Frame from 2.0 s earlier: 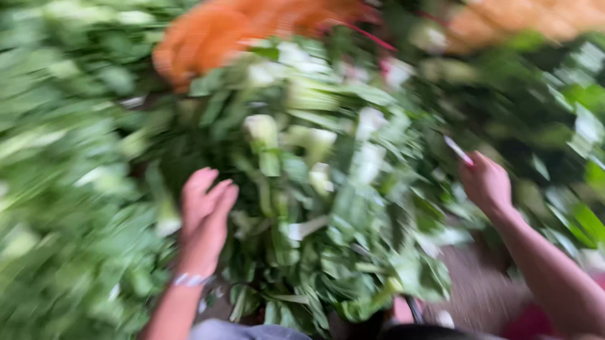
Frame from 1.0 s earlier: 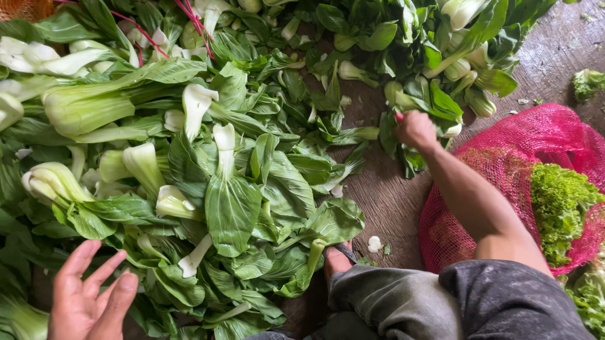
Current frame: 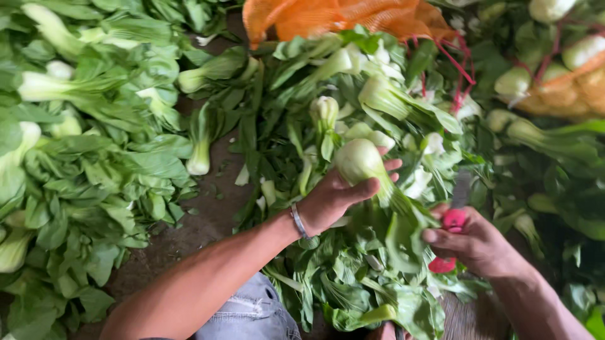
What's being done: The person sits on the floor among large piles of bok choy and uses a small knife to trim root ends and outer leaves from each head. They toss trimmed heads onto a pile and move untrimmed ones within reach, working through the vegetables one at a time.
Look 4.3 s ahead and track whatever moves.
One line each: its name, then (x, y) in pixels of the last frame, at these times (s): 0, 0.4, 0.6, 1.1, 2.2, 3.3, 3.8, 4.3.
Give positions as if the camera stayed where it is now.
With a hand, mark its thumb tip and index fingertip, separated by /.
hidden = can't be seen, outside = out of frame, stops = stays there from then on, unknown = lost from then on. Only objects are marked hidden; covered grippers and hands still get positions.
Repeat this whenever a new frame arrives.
small red-handled knife: (455, 217) (430, 192) (417, 189) (435, 162) (384, 212) hidden (464, 205) (557, 323)
small bok choy head: (376, 184) (369, 188) (363, 187) (324, 185) (352, 201) (340, 231) hidden hidden
left hand: (373, 186)/(382, 151) (382, 218)/(371, 162) (375, 219)/(363, 171) (324, 178)/(351, 164) (363, 231)/(363, 194) (351, 225)/(344, 213) (323, 137)/(312, 116) (260, 214)/(284, 209)
right hand: (437, 230)/(435, 215) (394, 212)/(396, 171) (377, 206)/(380, 172) (404, 184)/(396, 163) (368, 223)/(396, 212) (423, 176)/(425, 189) (450, 205)/(450, 211) (541, 315)/(548, 322)

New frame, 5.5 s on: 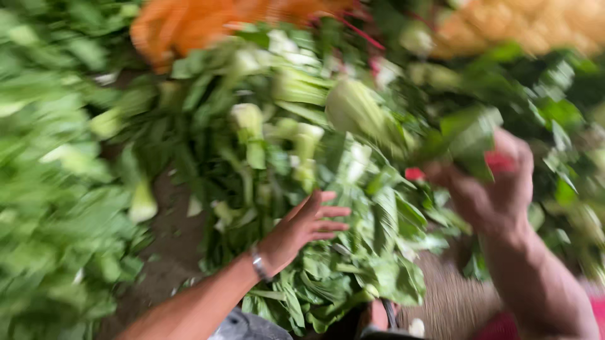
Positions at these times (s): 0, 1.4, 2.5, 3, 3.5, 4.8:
small red-handled knife: (490, 162) (291, 212) (307, 193) (326, 176) (331, 195) (318, 183)
plump bok choy head: (392, 125) (269, 194) (275, 208) (282, 206) (290, 204) (302, 253)
left hand: (309, 189)/(332, 192) (291, 214)/(259, 169) (302, 235)/(269, 184) (303, 238)/(271, 176) (305, 238)/(289, 184) (309, 287)/(318, 229)
right hand: (429, 168)/(435, 159) (286, 232)/(301, 199) (311, 192)/(318, 176) (323, 189)/(323, 165) (305, 229)/(302, 178) (318, 192)/(335, 174)

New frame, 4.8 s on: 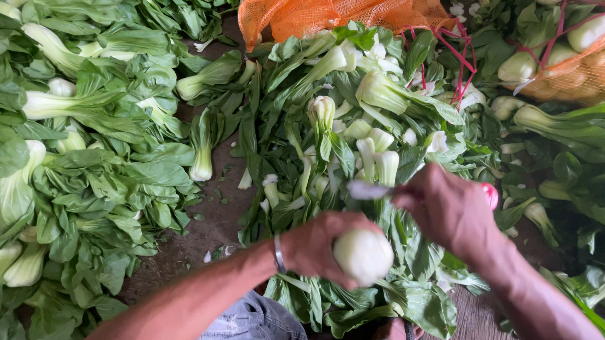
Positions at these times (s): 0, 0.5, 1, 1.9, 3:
small red-handled knife: (395, 193) (381, 241) (408, 175) hidden (582, 299)
plump bok choy head: (363, 255) (356, 223) (360, 250) hidden hidden
left hand: (364, 289)/(383, 236) (362, 255)/(373, 214) (358, 289)/(378, 230) (62, 28)/(125, 34) (269, 182)/(296, 190)
right hand: (394, 201)/(415, 188) (378, 257)/(395, 228) (405, 188)/(422, 180) (464, 174)/(456, 185) (551, 295)/(595, 304)

